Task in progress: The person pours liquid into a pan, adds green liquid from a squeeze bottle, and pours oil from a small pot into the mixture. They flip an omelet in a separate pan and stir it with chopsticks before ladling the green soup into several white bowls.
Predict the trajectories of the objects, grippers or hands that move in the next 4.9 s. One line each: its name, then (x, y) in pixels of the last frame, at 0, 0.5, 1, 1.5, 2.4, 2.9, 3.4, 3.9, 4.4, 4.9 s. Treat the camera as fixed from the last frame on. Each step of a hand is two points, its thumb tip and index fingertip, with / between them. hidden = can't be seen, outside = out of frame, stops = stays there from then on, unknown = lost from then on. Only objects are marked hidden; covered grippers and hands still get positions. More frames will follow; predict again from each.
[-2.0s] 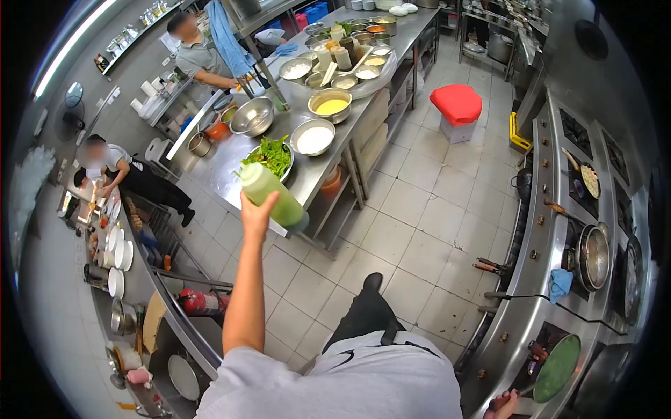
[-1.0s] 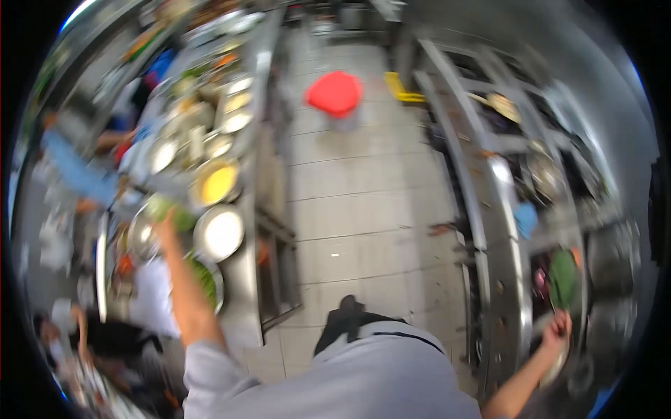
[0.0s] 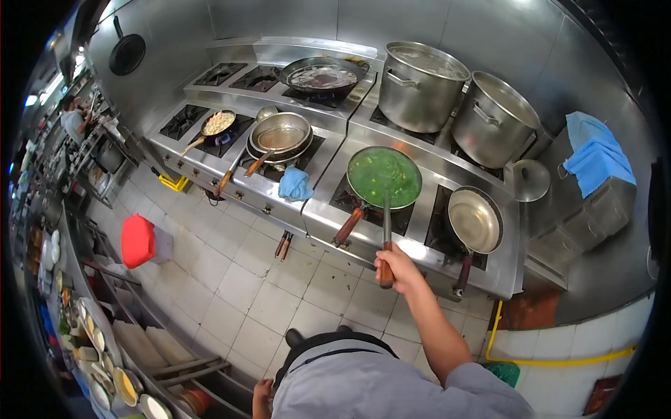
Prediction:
long steel ladle with wooden handle: (387, 222) (386, 221) (385, 214) (377, 222) (390, 217) (407, 208) (412, 228) (419, 227) (437, 210) (403, 201)
left hand: (273, 376)/(270, 375) (262, 346)/(261, 344) (253, 363)/(251, 362) (253, 352)/(252, 351) (256, 355)/(255, 353) (254, 354)/(252, 353) (257, 357)/(255, 355) (260, 357)/(259, 356) (266, 357)/(264, 357) (264, 360)/(261, 359)
right hand: (378, 251)/(380, 246) (397, 240)/(390, 237) (387, 238)/(386, 237) (372, 247)/(370, 245) (400, 235)/(395, 233) (414, 254)/(413, 243) (425, 255)/(420, 250) (440, 269)/(428, 257) (451, 262)/(446, 241) (411, 250)/(416, 226)

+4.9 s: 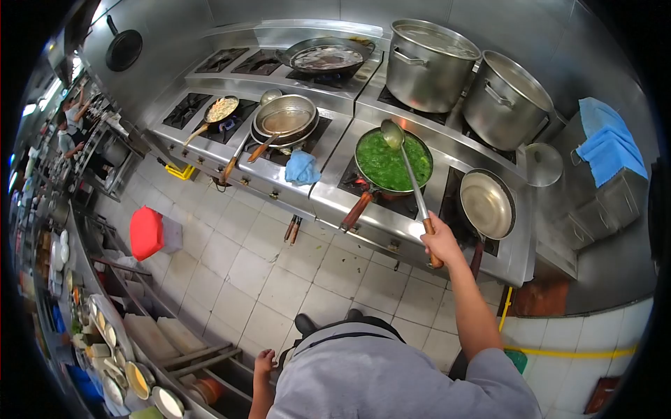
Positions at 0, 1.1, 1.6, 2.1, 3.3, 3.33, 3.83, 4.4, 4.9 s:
long steel ladle with wooden handle: (414, 184) (452, 157) (401, 218) (303, 180) (156, 218) (155, 218) (143, 234) (143, 247) (157, 271)
left hand: (274, 348)/(271, 346) (260, 347)/(261, 346) (216, 337)/(218, 337) (198, 320)/(202, 320) (72, 299)/(74, 300) (72, 297)/(74, 298) (93, 292)/(94, 290) (128, 387)/(128, 383) outside
right hand: (422, 236)/(427, 210) (447, 243)/(467, 211) (398, 263)/(421, 234) (302, 219)/(293, 227) (167, 227)/(170, 227) (166, 228)/(169, 227) (152, 238)/(154, 238) (149, 245)/(151, 246) (168, 270)/(169, 271)

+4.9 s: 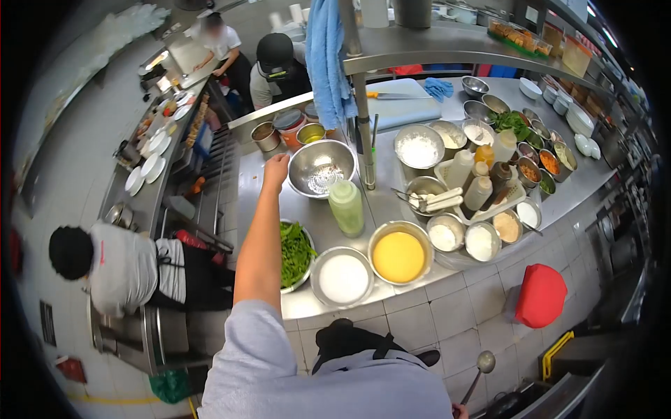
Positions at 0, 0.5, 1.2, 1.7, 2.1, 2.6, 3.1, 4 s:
long steel ladle with wooden handle: (472, 388) (414, 417) outside outside hidden hidden hidden hidden
small steel oil pot: (310, 135) (313, 136) (245, 163) (318, 363) outside hidden hidden hidden
left hand: (287, 150)/(287, 151) (305, 139)/(301, 147) (233, 160)/(237, 160) (301, 356)/(316, 356) outside unknown
right hand: (455, 409)/(455, 404) outside outside outside outside outside outside unknown

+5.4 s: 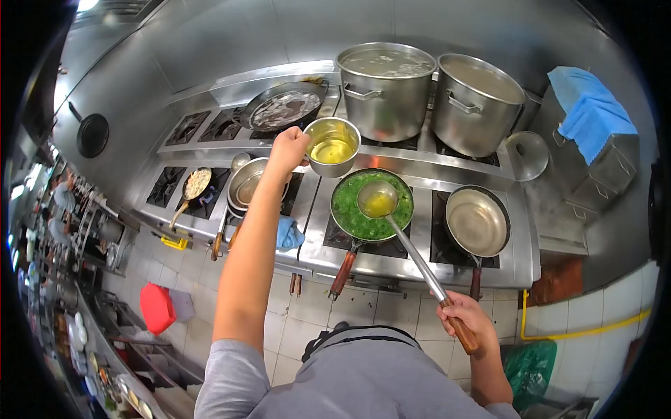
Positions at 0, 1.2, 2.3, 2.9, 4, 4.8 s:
long steel ladle with wooden handle: (415, 257) (455, 243) (425, 230) (385, 225) (317, 260) (197, 337)
small steel oil pot: (331, 147) (284, 273) (235, 372) (230, 380) (213, 387) outside
left hand: (309, 134)/(305, 142) (262, 274)/(260, 283) (221, 374)/(221, 377) (216, 384)/(217, 386) (203, 392)/(204, 397) outside
right hand: (446, 308)/(433, 293) (484, 285)/(478, 279) (444, 268)/(447, 267) (406, 266)/(410, 265) (330, 286)/(322, 286) (219, 341)/(218, 338)

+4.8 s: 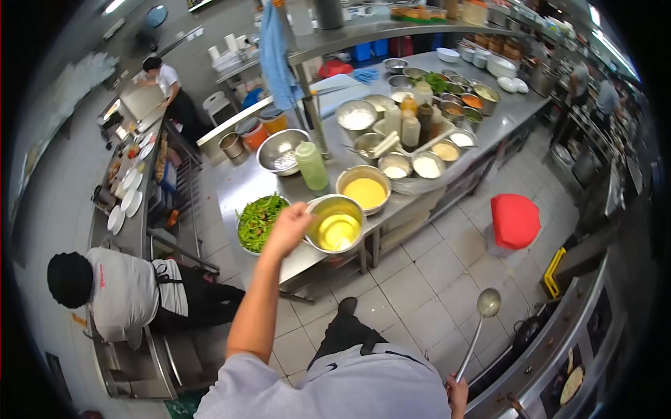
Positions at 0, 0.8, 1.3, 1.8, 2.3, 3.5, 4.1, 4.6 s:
long steel ladle with wooden handle: (472, 346) (435, 369) (421, 380) outside outside (366, 406) (367, 402) (357, 394)
small steel oil pot: (335, 224) (244, 166) hidden hidden hidden hidden hidden hidden
left hand: (315, 214)/(307, 221) (237, 167)/(239, 170) (229, 142)/(238, 143) (463, 286)/(465, 289) (502, 376)/(496, 373) (559, 375)/(551, 376) (559, 353)/(551, 361) (489, 346)/(486, 341)
right hand: (448, 376)/(453, 372) (411, 376)/(414, 376) (400, 394)/(400, 396) outside outside (357, 389)/(355, 385) (367, 388)/(365, 386) (363, 380)/(361, 376)

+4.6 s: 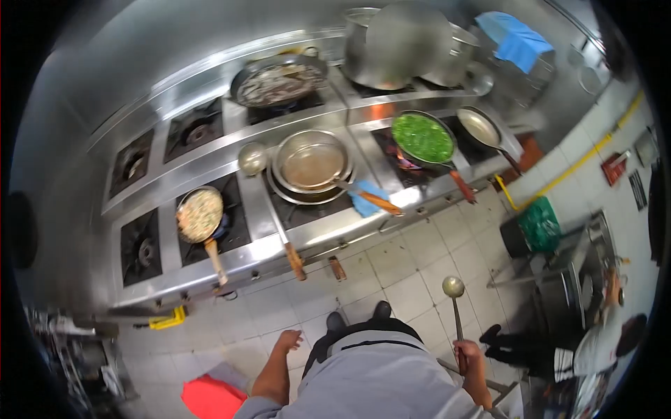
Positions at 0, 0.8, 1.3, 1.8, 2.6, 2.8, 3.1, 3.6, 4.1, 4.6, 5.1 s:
long steel ladle with wooden handle: (458, 323) (503, 196) (490, 171) (495, 171) (456, 160) stops
left hand: (300, 329)/(301, 332) (353, 295)/(351, 297) (423, 229)/(406, 229) (427, 211)/(416, 214) (440, 221)/(430, 216) (428, 259)/(424, 257) (327, 380)/(325, 378) outside (359, 402)/(357, 401) (385, 407)/(385, 405) outside
right hand: (455, 340)/(457, 344) (505, 237)/(503, 229) (504, 205)/(499, 200) (510, 205)/(503, 197) (481, 177)/(478, 160) (476, 198)/(471, 198) (424, 217)/(426, 210) (422, 209)/(419, 211) (371, 297)/(370, 298) (217, 243)/(222, 248) (241, 223)/(252, 218)

